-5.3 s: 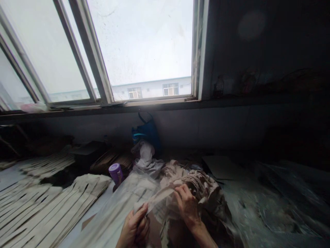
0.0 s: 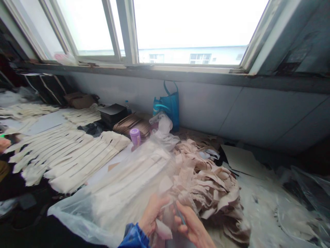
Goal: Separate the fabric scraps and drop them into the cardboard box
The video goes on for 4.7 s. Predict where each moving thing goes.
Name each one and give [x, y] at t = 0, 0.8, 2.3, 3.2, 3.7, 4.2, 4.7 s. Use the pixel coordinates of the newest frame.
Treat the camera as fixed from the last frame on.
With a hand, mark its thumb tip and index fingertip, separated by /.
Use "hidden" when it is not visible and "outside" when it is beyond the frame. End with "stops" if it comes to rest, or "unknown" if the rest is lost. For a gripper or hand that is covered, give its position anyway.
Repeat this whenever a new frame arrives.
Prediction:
blue-handled thread snips: hidden [179, 212] hidden [177, 218] stops
left hand: [172, 197]/[173, 199] [179, 200]/[177, 202] [174, 202]/[175, 200] [176, 204]/[174, 208] [175, 203]/[174, 207] [174, 209]/[171, 213] [174, 207]/[171, 212]

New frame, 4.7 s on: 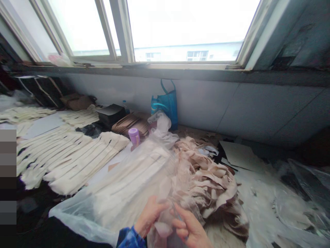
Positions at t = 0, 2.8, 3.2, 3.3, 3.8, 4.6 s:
beige fabric strip: [165, 209] hidden hidden [185, 197] stops
blue-handled thread snips: [176, 214] [199, 209] [200, 214] stops
right hand: [173, 202]/[172, 207] [202, 206]/[197, 217] [202, 204]/[194, 216] [201, 205]/[198, 223] [199, 204]/[199, 225] [205, 208]/[205, 230]

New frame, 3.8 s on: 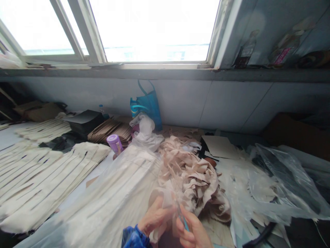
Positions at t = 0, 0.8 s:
right hand: [180, 206]/[181, 229] [185, 210]/[187, 233]

